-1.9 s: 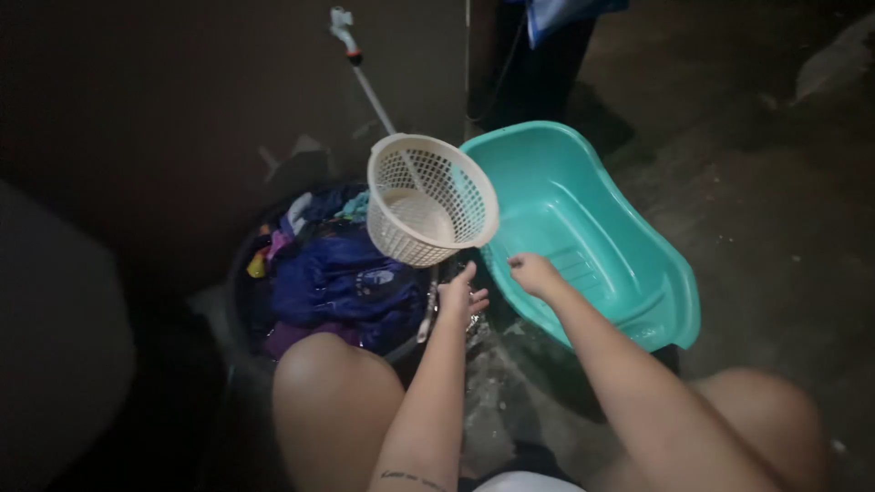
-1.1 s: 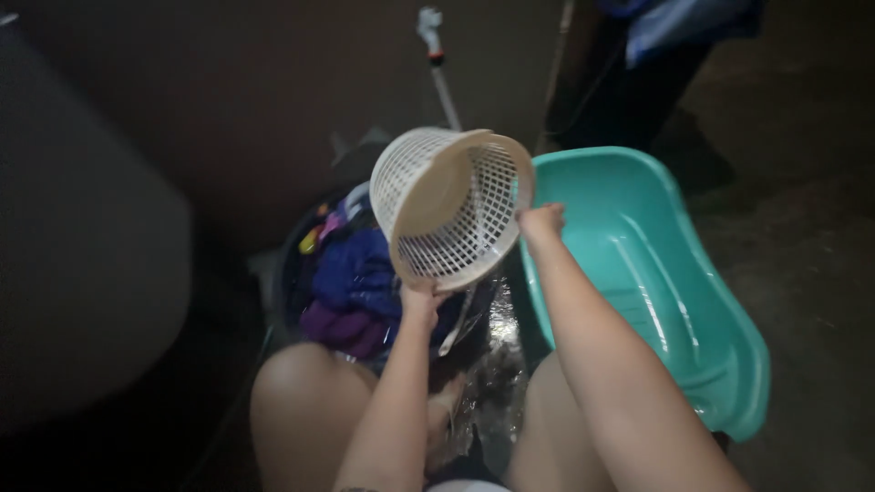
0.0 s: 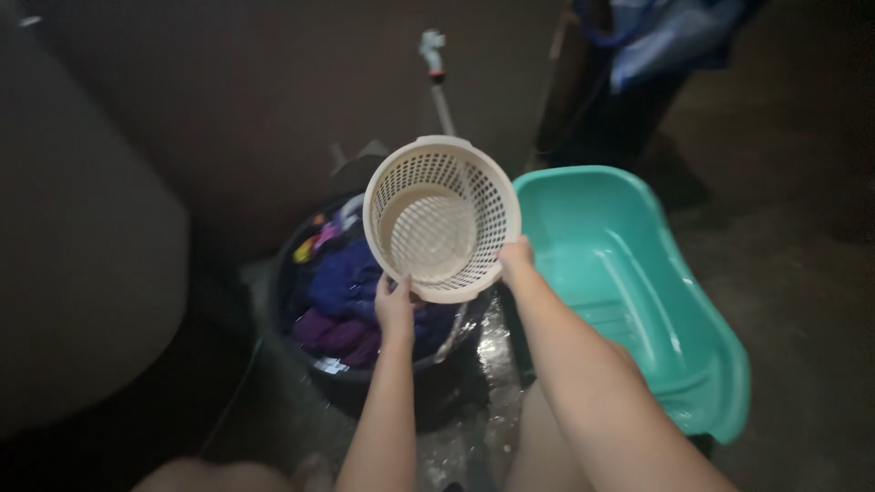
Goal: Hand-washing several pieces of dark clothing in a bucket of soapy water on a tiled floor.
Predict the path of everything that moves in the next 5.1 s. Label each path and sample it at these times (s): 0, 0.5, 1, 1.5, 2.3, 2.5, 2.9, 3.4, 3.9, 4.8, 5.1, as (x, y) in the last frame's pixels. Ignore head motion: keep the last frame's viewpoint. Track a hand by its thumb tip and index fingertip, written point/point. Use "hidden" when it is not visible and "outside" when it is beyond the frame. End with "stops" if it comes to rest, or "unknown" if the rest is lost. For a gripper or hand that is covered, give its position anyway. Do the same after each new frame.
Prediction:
cream plastic basket: (440, 220) (575, 213) (735, 337) outside outside outside hidden hidden hidden hidden hidden
white water hose: (446, 120) (446, 120) (446, 120) (446, 120) (446, 120) (446, 120) (446, 120) (432, 192) (431, 192) (462, 197) (459, 194)
left hand: (407, 278)/(402, 271) (522, 253)/(504, 241) (644, 354)/(622, 331) outside/(705, 486) (701, 428)/(685, 428) (626, 295)/(624, 292) (407, 260)/(409, 255) (409, 324)/(382, 300) (456, 370)/(442, 365) (464, 350)/(465, 355) (460, 364)/(462, 370)
right hand: (500, 250)/(502, 237) (626, 253)/(632, 258) (752, 411)/(771, 422) outside (712, 414)/(722, 416) (626, 270)/(622, 272) (431, 259)/(431, 249) (427, 322)/(428, 305) (434, 322)/(450, 328) (457, 315)/(477, 300) (447, 304)/(466, 292)

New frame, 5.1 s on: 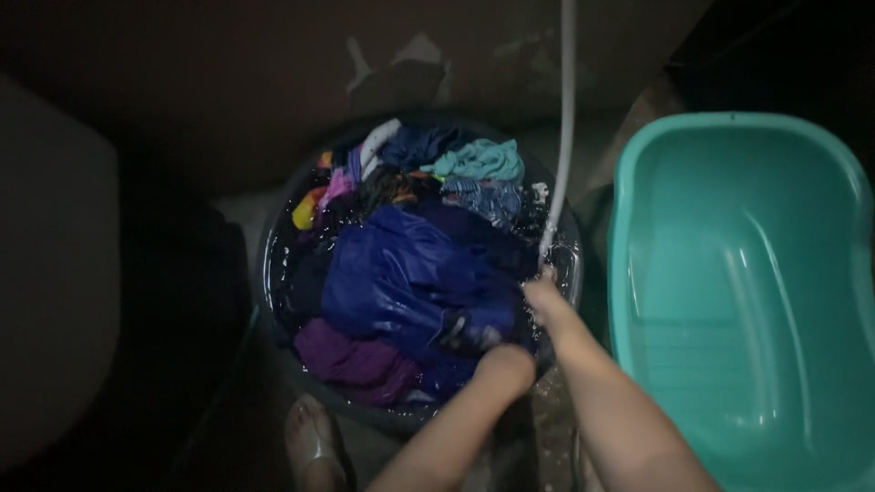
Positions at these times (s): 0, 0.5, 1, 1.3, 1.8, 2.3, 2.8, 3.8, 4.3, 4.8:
white water hose: (567, 137) (561, 134) (560, 96) (560, 96) (575, 140) (599, 147) (552, 220) stops
royal blue printed jersey: (417, 287) (404, 285) (406, 288) (358, 343) (358, 343) (358, 343) (358, 343) (375, 403) (283, 311) (295, 306)
left hand: (522, 370)/(522, 373) (469, 380)/(468, 377) (476, 391)/(474, 391) (515, 369)/(516, 365) (587, 67)/(584, 27) (603, 17)/outside (522, 97)/(525, 64) (491, 430)/(462, 334) (236, 293)/(225, 274) (432, 359)/(392, 303)
right hand: (512, 283)/(536, 264) (527, 284)/(535, 276) (503, 285)/(511, 272) (517, 271)/(524, 277) outside outside outside (493, 343)/(497, 322) (473, 315)/(483, 272) (432, 377)/(429, 336)

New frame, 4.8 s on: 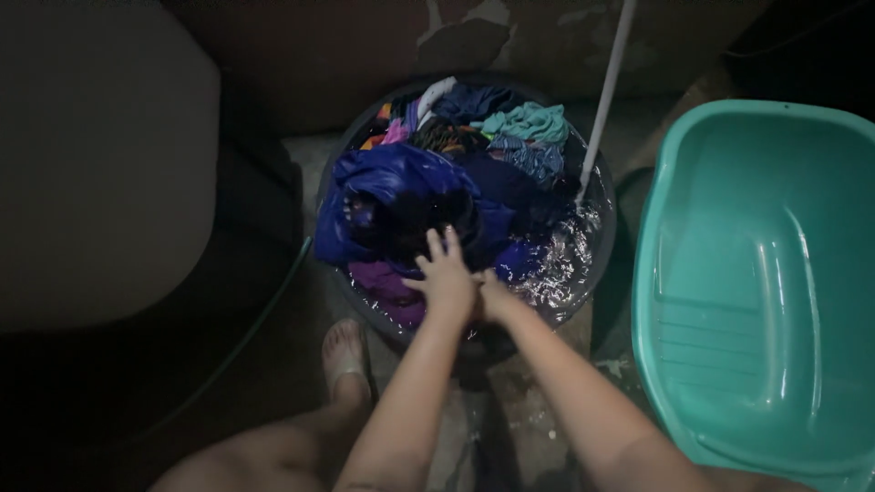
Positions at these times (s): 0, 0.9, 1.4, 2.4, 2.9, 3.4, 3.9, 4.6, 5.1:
dark navy garment: (509, 189) (495, 193) (520, 236) (549, 160) (517, 144) (564, 137) (567, 96) (513, 130) (550, 169)
left hand: (479, 279)/(448, 225) (510, 235)/(516, 213) (528, 260)/(508, 249) (467, 139)/(481, 110) (401, 27)/outside (562, 237)/(528, 206) (562, 180)/(551, 149) (519, 18)/(526, 48) (495, 137)/(499, 119)
right hand: (469, 307)/(470, 272) (532, 253)/(534, 239) (546, 215)/(544, 215) (651, 130)/(647, 109) (627, 190)/(634, 156) (642, 63)/(624, 67) (678, 30)/(655, 30) (585, 130)/(585, 130) (621, 161)/(615, 121)

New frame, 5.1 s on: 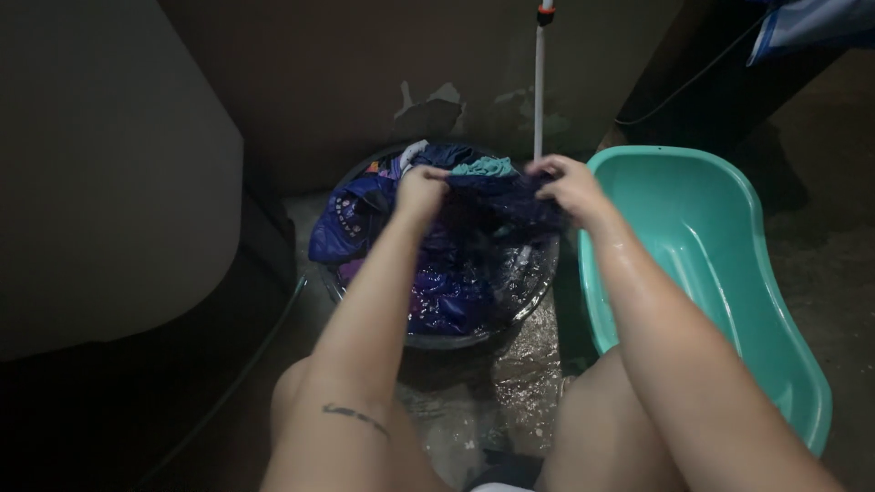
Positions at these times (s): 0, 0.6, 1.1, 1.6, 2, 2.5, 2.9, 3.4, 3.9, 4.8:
dark navy garment: (492, 212) (488, 225) (490, 236) (493, 226) (499, 218) (514, 198) (508, 118) (524, 136) (485, 281) (529, 216)
left hand: (446, 187)/(448, 174) (467, 196)/(470, 190) (475, 225)/(462, 210) (474, 185)/(481, 185) (461, 203)/(462, 192) (480, 138)/(480, 124) (487, 49)/(485, 45) (511, 60)/(510, 45) (479, 303)/(474, 280) (517, 192)/(509, 166)
right hand: (539, 196)/(529, 169) (520, 211)/(523, 185) (507, 174)/(510, 171) (513, 205)/(523, 172) (533, 146)/(528, 165) (582, 200)/(560, 166) (561, 41)/outside (561, 59)/(580, 9) (490, 296)/(487, 268) (556, 188)/(557, 157)

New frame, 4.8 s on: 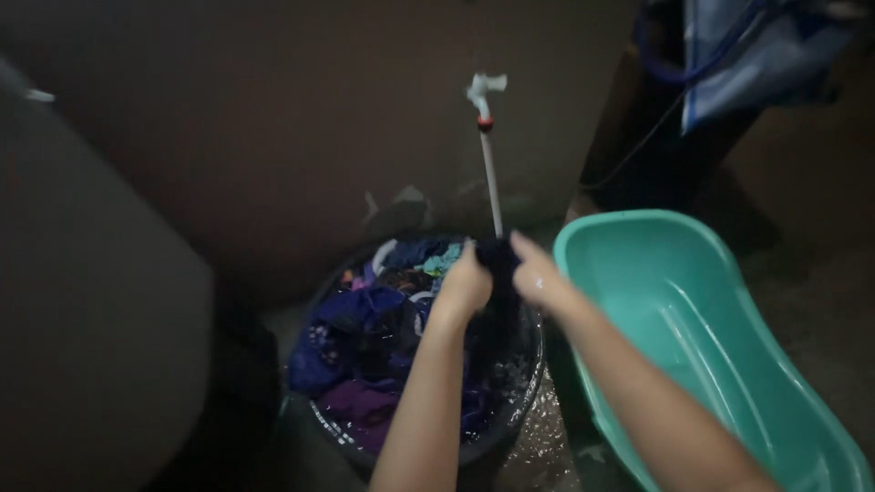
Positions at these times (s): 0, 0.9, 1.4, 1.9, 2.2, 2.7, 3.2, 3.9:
dark navy garment: (496, 294) (476, 362) (488, 366) (421, 304) (441, 326) (474, 338) (460, 354) (462, 339)
left hand: (479, 273)/(468, 245) (474, 388)/(462, 366) (475, 341)/(471, 343) (331, 326)/(351, 309) (405, 330)/(431, 320) (421, 335)/(454, 319) (419, 336)/(440, 325) (406, 324)/(427, 311)
right hand: (517, 263)/(512, 231) (480, 389)/(487, 360) (488, 400)/(505, 355) (490, 245)/(472, 229) (461, 280)/(444, 277) (508, 285)/(477, 286) (446, 336)/(433, 319) (520, 308)/(475, 307)

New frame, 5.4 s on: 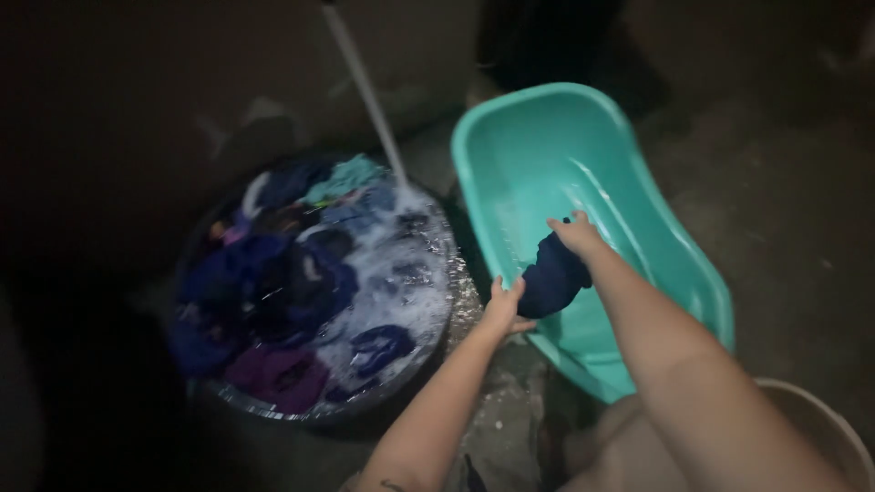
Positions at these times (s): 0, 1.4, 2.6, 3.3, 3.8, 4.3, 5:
dark navy garment: (552, 276) (586, 319) stops
blue striped garment: (358, 215) (431, 266) (388, 309) (408, 279) (432, 274) (413, 283) (411, 161)
left hand: (519, 279)/(500, 279) (430, 319)/(414, 303) (459, 284)/(439, 271) (387, 296)/(381, 283) (380, 315)/(379, 285) (434, 306)/(433, 292) (385, 163)/(370, 117)
right hand: (548, 219)/(569, 218) (447, 262)/(460, 248) (448, 228)/(450, 225) (418, 218)/(412, 191) (490, 258)/(475, 236) (448, 276)/(440, 268) (442, 112)/(430, 93)

